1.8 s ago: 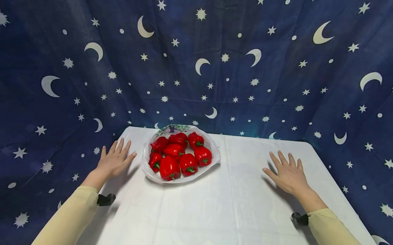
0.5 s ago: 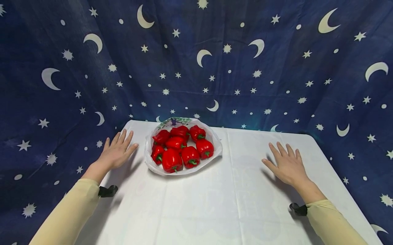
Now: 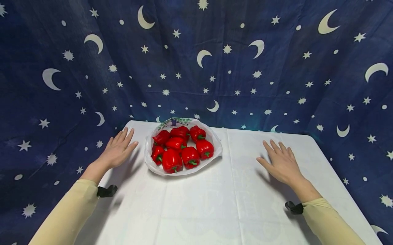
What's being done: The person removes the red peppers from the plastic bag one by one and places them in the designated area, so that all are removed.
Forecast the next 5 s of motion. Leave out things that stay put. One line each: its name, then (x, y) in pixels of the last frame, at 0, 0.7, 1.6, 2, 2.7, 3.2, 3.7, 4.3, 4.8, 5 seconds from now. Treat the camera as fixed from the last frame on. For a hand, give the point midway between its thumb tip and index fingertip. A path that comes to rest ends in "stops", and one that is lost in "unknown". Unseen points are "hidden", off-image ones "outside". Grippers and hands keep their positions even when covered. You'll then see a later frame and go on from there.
left hand: (135, 136) (135, 135) (138, 134) (139, 134) (148, 136) (154, 138) (156, 140) (154, 142) stops
right hand: (264, 150) (253, 148) (238, 148) (231, 148) (220, 149) (211, 150) (208, 148) (206, 146) stops

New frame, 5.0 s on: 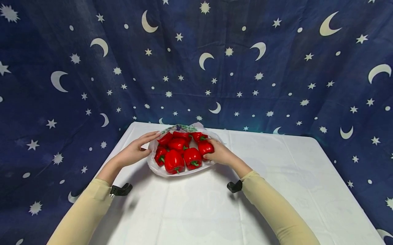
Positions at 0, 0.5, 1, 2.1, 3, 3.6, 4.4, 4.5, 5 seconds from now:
red bell pepper: (206, 150) (207, 150) (207, 150) (206, 150) (210, 149) (219, 148) (241, 144) (244, 144) (250, 145)
right hand: (207, 148) (206, 146) (206, 146) (206, 147) (209, 146) (221, 145) (245, 140) (248, 140) (254, 140)

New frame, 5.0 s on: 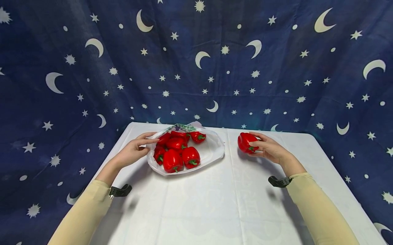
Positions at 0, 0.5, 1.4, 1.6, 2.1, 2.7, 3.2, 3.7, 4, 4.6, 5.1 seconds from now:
right hand: (251, 138) (255, 137) (251, 136) (249, 135) (247, 135) (247, 135) (247, 134) (246, 134) (255, 130) (254, 127) (237, 132)

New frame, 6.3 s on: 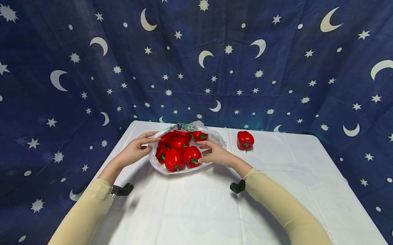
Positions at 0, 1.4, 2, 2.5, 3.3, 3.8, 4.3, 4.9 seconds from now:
red bell pepper: (192, 157) (193, 157) (193, 157) (193, 157) (202, 151) (218, 148) (240, 143) (263, 139)
right hand: (199, 152) (193, 152) (193, 153) (194, 153) (203, 147) (220, 145) (244, 140) (267, 135)

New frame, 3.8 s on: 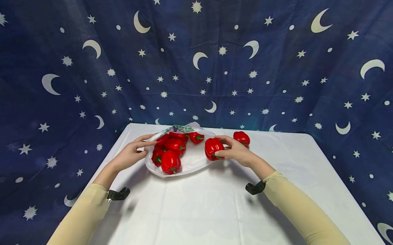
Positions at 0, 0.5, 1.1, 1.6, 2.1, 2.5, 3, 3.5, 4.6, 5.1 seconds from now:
red bell pepper: (214, 149) (236, 143) (258, 139) (263, 139) stops
right hand: (216, 146) (239, 140) (262, 135) (266, 136) (265, 136) (265, 137) (266, 137) (266, 137) (280, 133) (274, 131)

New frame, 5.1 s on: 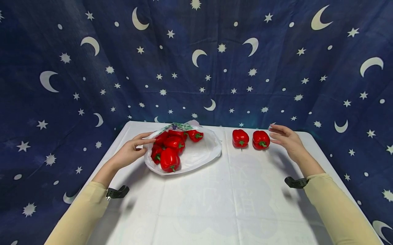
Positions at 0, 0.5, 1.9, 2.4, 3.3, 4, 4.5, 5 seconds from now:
right hand: (273, 129) (260, 130) (205, 150) (195, 151) (179, 154) (173, 154) (169, 155) (169, 155)

